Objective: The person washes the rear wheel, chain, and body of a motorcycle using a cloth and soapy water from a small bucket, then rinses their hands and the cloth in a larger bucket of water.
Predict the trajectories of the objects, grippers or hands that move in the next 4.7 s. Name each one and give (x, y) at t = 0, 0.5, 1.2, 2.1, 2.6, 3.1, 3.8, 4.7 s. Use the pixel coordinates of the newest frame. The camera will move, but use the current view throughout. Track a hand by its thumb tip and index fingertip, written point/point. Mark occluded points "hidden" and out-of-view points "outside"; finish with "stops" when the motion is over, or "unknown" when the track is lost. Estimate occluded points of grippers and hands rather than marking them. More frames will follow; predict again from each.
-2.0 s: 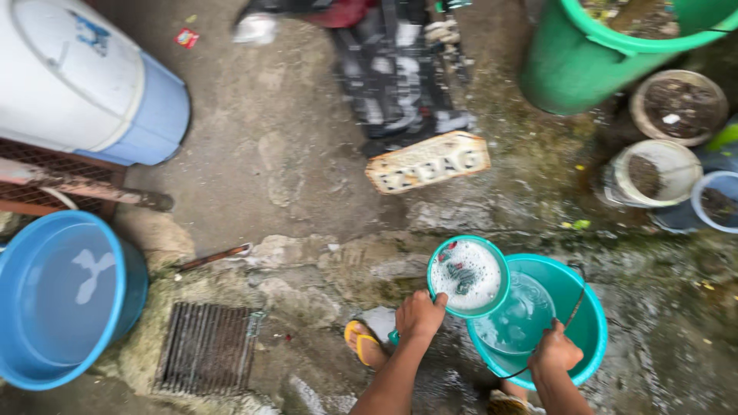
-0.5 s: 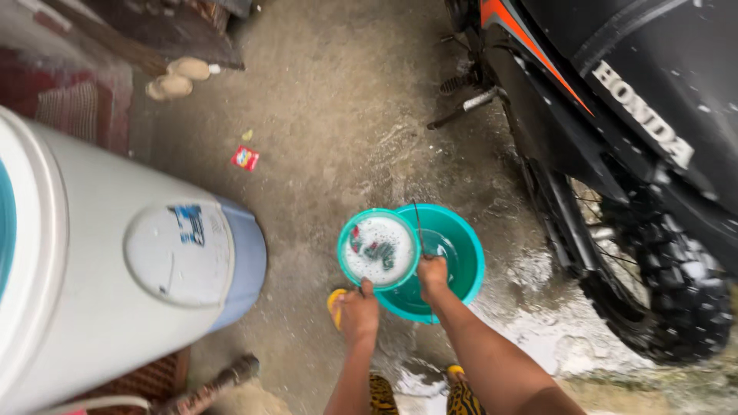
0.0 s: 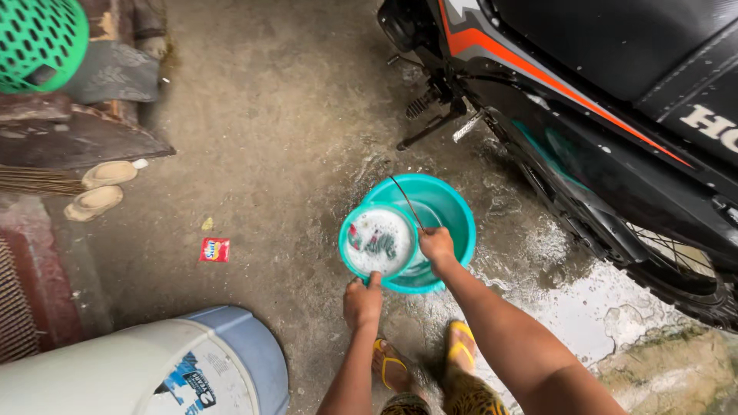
large teal bucket: (422, 233) (389, 197) (379, 187) (378, 187) (378, 203) (378, 203) (373, 167) (334, 141)
small teal dipper with handle: (378, 242) (345, 207) (295, 145) (322, 152) (309, 150) (404, 204) (450, 184) (429, 153)
dark green washing cloth: (378, 242) (346, 210) (297, 148) (327, 151) (311, 148) (420, 179) (466, 164) (438, 136)
left hand: (377, 272)/(364, 283) (347, 233)/(346, 245) (293, 166)/(299, 176) (322, 161)/(326, 171) (301, 163)/(302, 172) (374, 176)/(379, 183) (331, 159)/(328, 153) (294, 157)/(290, 153)
right hand: (418, 230)/(421, 232) (381, 188)/(387, 202) (409, 156)/(420, 140) (361, 174)/(360, 162) (342, 164)/(318, 155) (429, 204)/(436, 199) (457, 188)/(463, 180) (422, 152)/(427, 148)

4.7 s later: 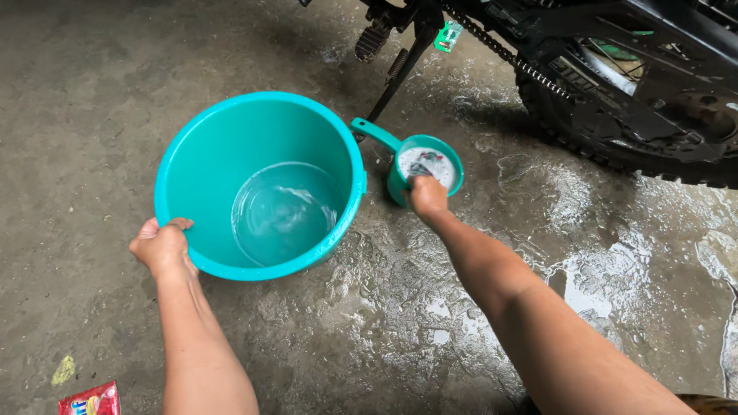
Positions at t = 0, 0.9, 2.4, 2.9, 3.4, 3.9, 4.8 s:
large teal bucket: (263, 188) (277, 194) (218, 239) stops
small teal dipper with handle: (426, 171) (370, 227) stops
dark green washing cloth: (423, 166) (410, 190) hidden (633, 108) (712, 172) outside (577, 91)
left hand: (187, 222)/(177, 215) (398, 170)/(383, 146) (362, 187)/(358, 185) (415, 187)/(410, 184) (488, 197)/(480, 194) (542, 197)/(531, 197) (486, 188)/(481, 186)
right hand: (404, 194)/(411, 188) (399, 215)/(392, 190) outside (605, 119)/(626, 93) (687, 171)/(710, 151) (709, 209)/outside (554, 130)/(589, 93)

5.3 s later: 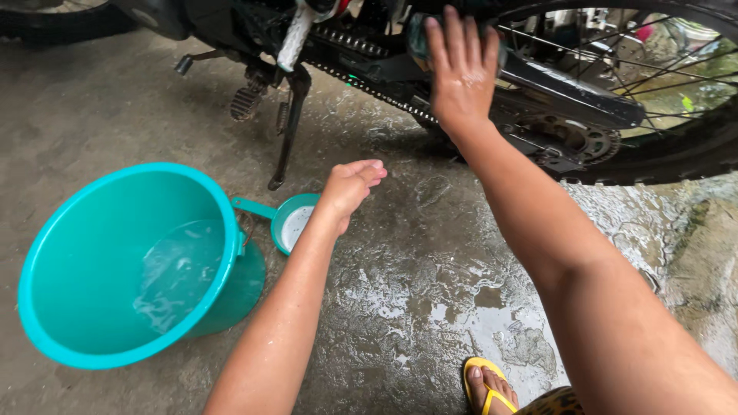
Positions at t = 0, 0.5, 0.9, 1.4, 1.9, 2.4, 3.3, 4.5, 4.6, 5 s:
dark green washing cloth: (450, 41) (408, 43) (379, 46) (360, 33) outside outside hidden hidden hidden hidden
left hand: (378, 166)/(383, 164) (288, 176)/(287, 169) (283, 203)/(282, 195) (269, 202)/(268, 193) (296, 105)/(304, 107) outside (319, 90)/(320, 71) (298, 129)/(302, 122) stops
right hand: (440, 61)/(436, 20) (434, 83)/(398, 58) (408, 76)/(369, 56) (389, 45)/(352, 36) outside outside outside (317, 45)/(316, 35) (322, 36)/(321, 28) (320, 35)/(320, 26)

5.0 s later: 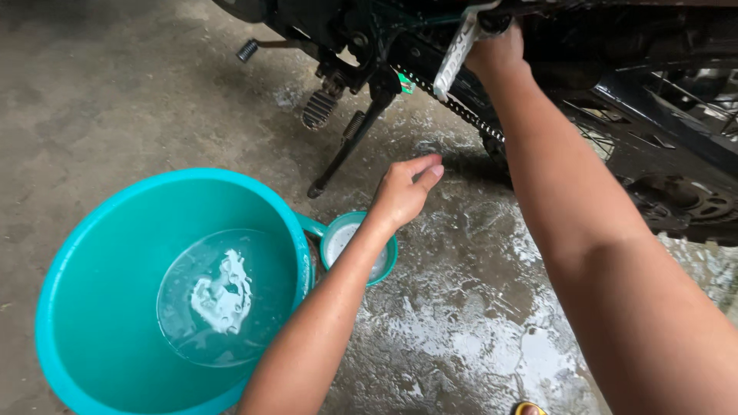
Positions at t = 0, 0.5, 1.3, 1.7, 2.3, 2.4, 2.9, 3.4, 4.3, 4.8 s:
left hand: (441, 168)/(438, 156) (442, 169)/(437, 157) (437, 174)/(432, 163) (438, 174)/(433, 164) (486, 134)/(470, 103) (484, 138)/(471, 84) (545, 57)/(465, 2) unknown
right hand: (466, 37)/(468, 26) outside (467, 24)/(466, 2) (470, 40)/(457, 32) (496, 92)/(489, 45) (501, 106)/(497, 81) (485, 166)/(472, 142) unknown

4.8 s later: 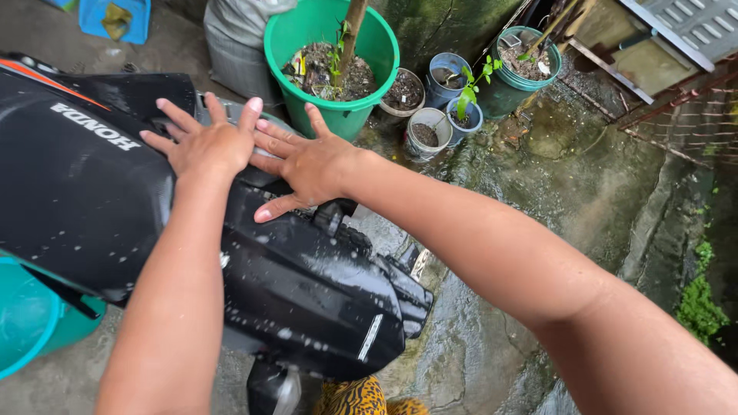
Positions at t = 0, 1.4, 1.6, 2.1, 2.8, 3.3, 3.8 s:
green Sunsilk shampoo sachet: (210, 155) (210, 155) (210, 155) (210, 155) (210, 155) (210, 158) (224, 170)
left hand: (256, 105)/(208, 94) (180, 51)/(127, 41) (165, 50)/(126, 45) (178, 65)/(142, 52) (203, 144)/(177, 138) (210, 150)/(190, 148) (209, 152)/(193, 152)
right hand: (260, 223)/(245, 151) (235, 61)/(190, 43) (222, 52)/(175, 34) (189, 63)/(159, 45) (214, 138)/(210, 138) (216, 155)/(208, 151) (230, 163)/(227, 162)

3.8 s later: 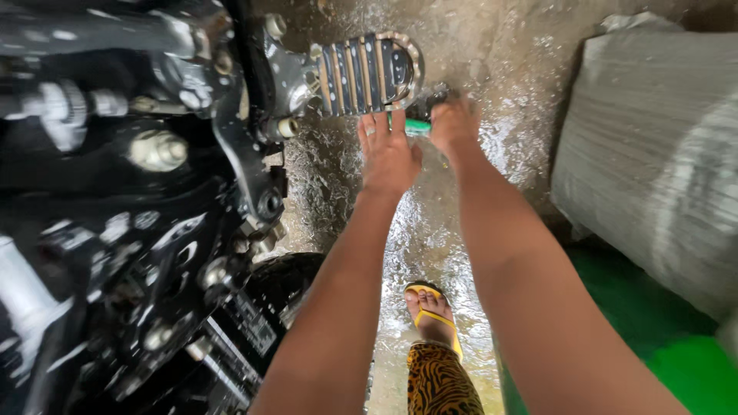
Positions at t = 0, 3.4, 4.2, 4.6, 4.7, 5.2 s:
green Sunsilk shampoo sachet: (413, 124) hidden hidden hidden hidden outside
left hand: (417, 150)/(397, 107) outside outside outside outside outside
right hand: (435, 129)/(436, 116) outside unknown

